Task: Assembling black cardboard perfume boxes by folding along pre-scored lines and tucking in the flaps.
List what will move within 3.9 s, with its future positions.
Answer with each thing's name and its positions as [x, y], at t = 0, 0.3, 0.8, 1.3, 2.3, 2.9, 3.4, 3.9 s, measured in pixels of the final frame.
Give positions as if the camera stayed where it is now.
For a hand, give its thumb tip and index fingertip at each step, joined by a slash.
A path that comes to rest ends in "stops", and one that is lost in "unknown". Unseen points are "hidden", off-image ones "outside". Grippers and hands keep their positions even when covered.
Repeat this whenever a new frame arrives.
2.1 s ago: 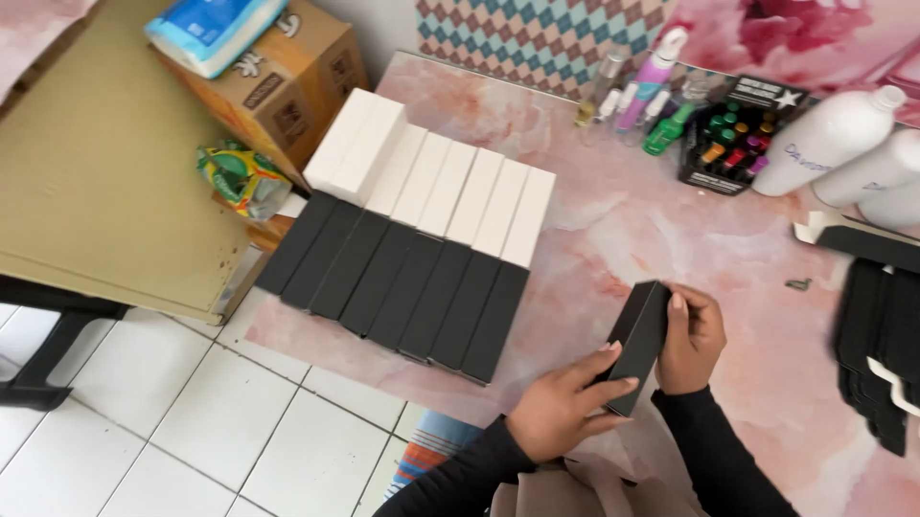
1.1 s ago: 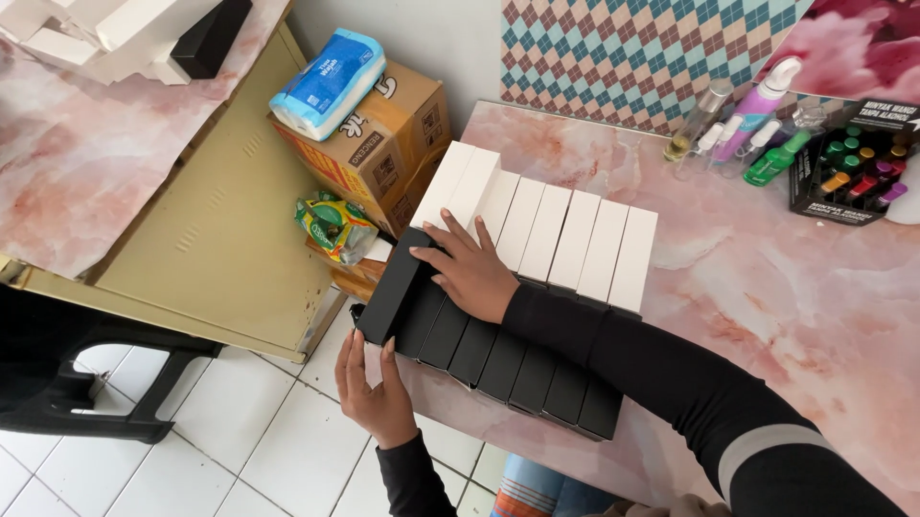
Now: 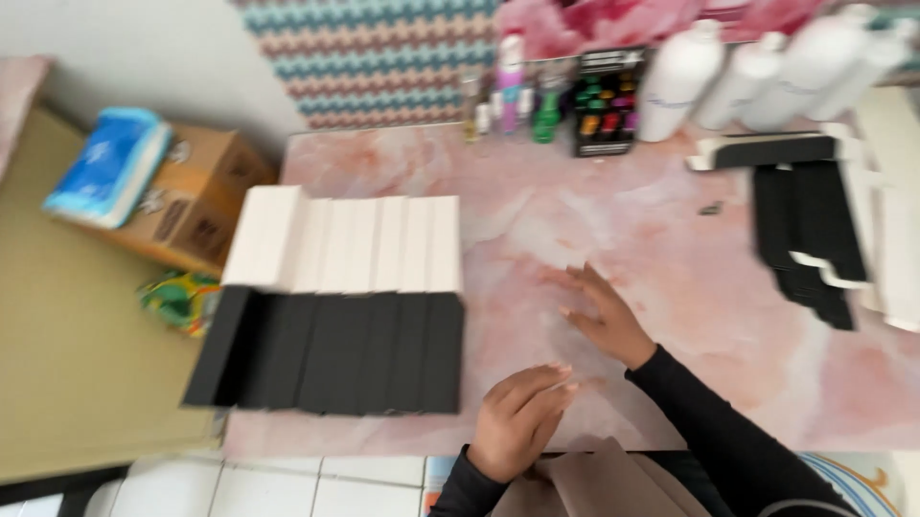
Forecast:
flat black box blank: [781, 233] [781, 233] [781, 233] [781, 233] [796, 213] [697, 241] [614, 283] [610, 285]
left hand: [564, 401]/[573, 387] [623, 383]/[613, 334] [664, 374]/[657, 323] [757, 291]/[762, 258] [871, 175]/[822, 179] [722, 240]/[717, 220] [640, 282]/[598, 248] [637, 277]/[587, 252]
right hand: [564, 311]/[561, 273] [628, 362]/[613, 330] [671, 354]/[664, 322] [759, 279]/[751, 270] [854, 230]/[852, 231] [755, 270]/[761, 251] [658, 290]/[652, 267] [644, 300]/[643, 269]

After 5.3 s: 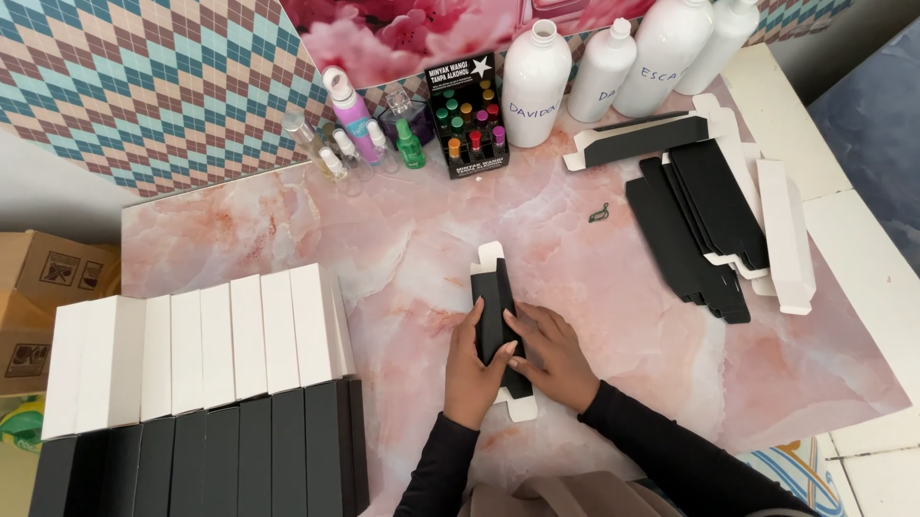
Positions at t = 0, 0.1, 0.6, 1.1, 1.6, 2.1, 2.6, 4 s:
flat black box blank: [499, 327] [496, 330] [488, 336] stops
left hand: [512, 343]/[476, 296] [510, 343]/[474, 298] [489, 346]/[480, 311] [515, 365]/[491, 314] [516, 368]/[486, 314] [515, 362]/[486, 314] [495, 352]/[471, 312] [481, 350]/[474, 317]
right hand: [507, 357]/[502, 313] [508, 357]/[499, 316] [499, 359]/[489, 338] [499, 321]/[512, 319] [496, 278]/[506, 278] [522, 358]/[533, 355] [520, 378]/[504, 366] [516, 368]/[492, 354]

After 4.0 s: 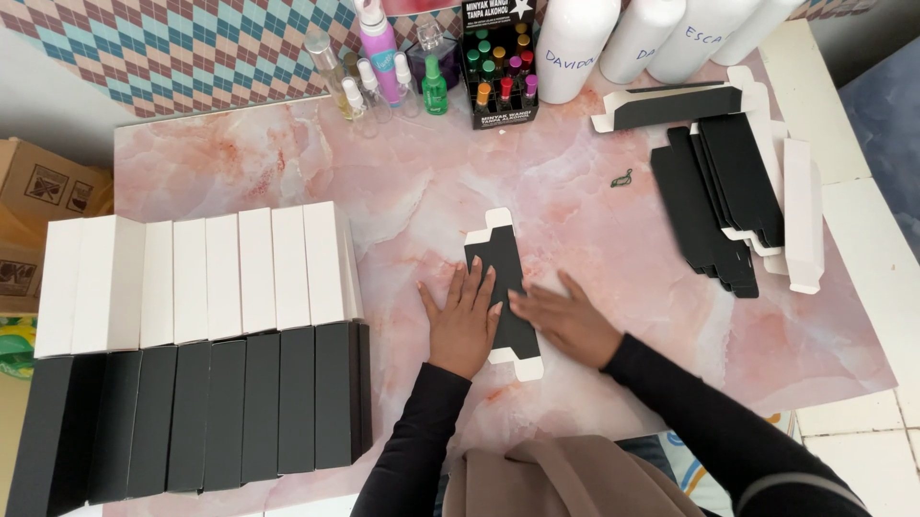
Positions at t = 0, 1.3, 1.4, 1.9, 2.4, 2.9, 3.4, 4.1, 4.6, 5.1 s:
left hand: [499, 303]/[494, 269] [495, 306]/[477, 270] [489, 314]/[469, 280] [490, 333]/[461, 292] [490, 338]/[453, 294] [496, 369]/[475, 290] [515, 315]/[501, 274] [517, 317]/[503, 272] [519, 322]/[499, 271] [516, 320]/[485, 274]
right hand: [531, 323]/[509, 308] [484, 285]/[476, 256] [478, 292]/[475, 248] [452, 254]/[471, 189] [457, 279]/[465, 215] [469, 330]/[470, 263] [518, 331]/[521, 304] [523, 262]/[542, 269] [544, 360]/[556, 356] [521, 327]/[519, 293]

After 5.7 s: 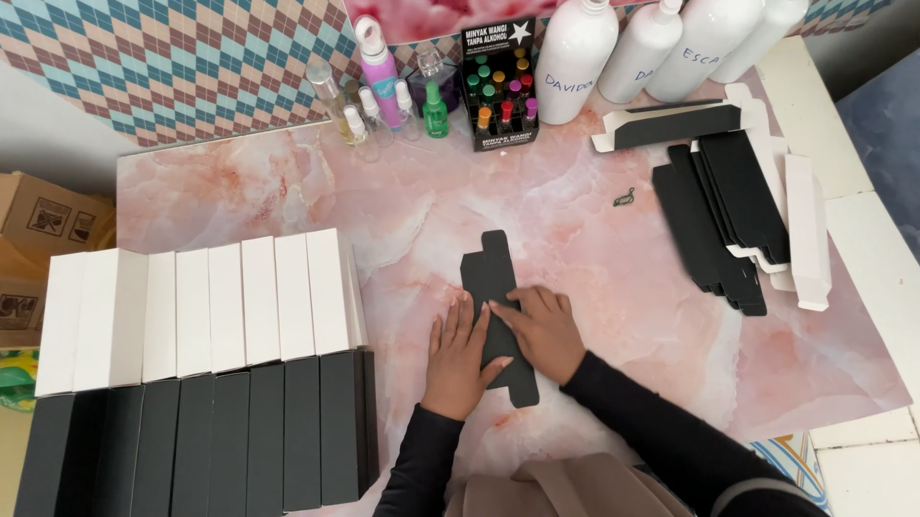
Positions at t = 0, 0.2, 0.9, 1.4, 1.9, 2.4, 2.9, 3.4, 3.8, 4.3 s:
flat black box blank: [497, 316] [496, 316] [495, 314] [497, 316] [497, 317] [496, 312] [495, 314] [498, 315] [517, 316] [536, 308]
left hand: [509, 360]/[486, 307] [510, 363]/[488, 307] [513, 362]/[488, 305] [513, 365]/[478, 303] [517, 370]/[478, 303] [524, 383]/[494, 305] [524, 382]/[496, 308] [526, 382]/[494, 308] [518, 354]/[487, 309] [556, 361]/[533, 314]
right hand: [510, 320]/[495, 309] [505, 268]/[491, 254] [520, 355]/[531, 332] [494, 300]/[486, 288] [484, 308]/[483, 262] [510, 333]/[515, 296] [512, 285]/[529, 289] [537, 419]/[564, 415] [523, 358]/[528, 315] [543, 336]/[554, 289]

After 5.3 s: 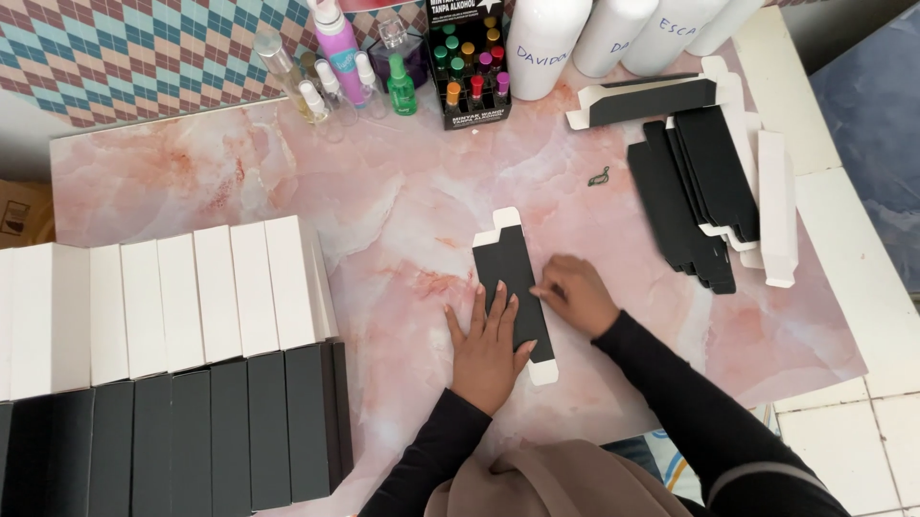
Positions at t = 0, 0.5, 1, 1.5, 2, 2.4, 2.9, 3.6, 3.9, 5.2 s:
flat black box blank: [513, 296] [514, 299] [513, 299] [515, 298] [484, 305] [482, 319] [486, 318] [486, 315] [492, 316] [494, 314]
left hand: [535, 340]/[515, 299] [537, 344]/[515, 301] [537, 346]/[497, 293] [544, 375]/[499, 294] [518, 364]/[479, 311] [491, 341]/[469, 297] [504, 330]/[485, 289] [506, 329]/[487, 288] [509, 333]/[472, 285] [517, 349]/[466, 279]
right hand: [531, 289]/[548, 292] [542, 345]/[543, 337] [514, 252]/[499, 249] [537, 366]/[531, 362] [498, 356]/[506, 303] [500, 347]/[502, 303] [504, 274]/[509, 266] [525, 346]/[539, 349] [508, 333]/[519, 330] [478, 316]/[475, 253]

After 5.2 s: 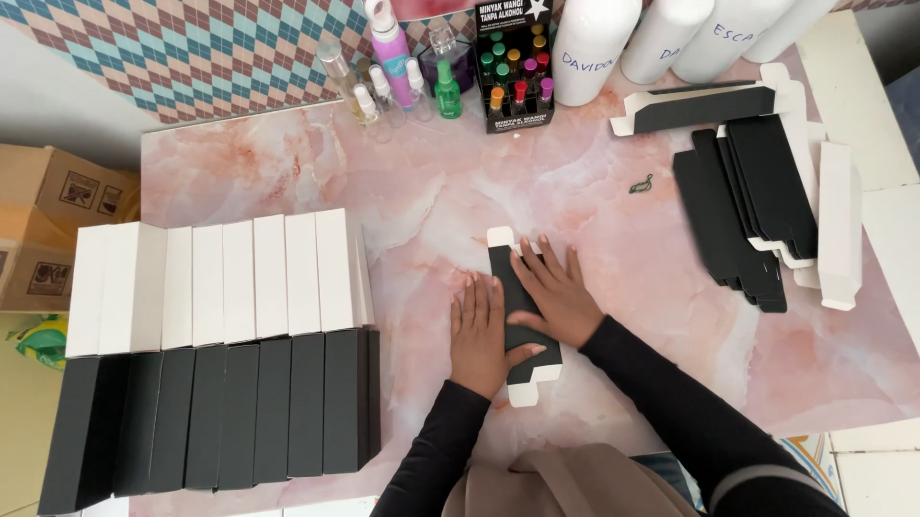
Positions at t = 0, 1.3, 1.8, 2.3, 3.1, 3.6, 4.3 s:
flat black box blank: [523, 314] [523, 316] [491, 307] [503, 303] [500, 301] [536, 313] [514, 258]
left hand: [544, 351]/[498, 278] [542, 344]/[501, 280] [486, 320]/[457, 276] [498, 320]/[493, 289] [519, 336]/[495, 292] [535, 358]/[514, 306] [513, 241]/[473, 186]
right hand: [508, 315]/[508, 253] [549, 349]/[548, 308] [495, 335]/[493, 291] [509, 298]/[498, 272] [527, 362]/[532, 315] [534, 339]/[554, 286] [543, 235]/[549, 203]

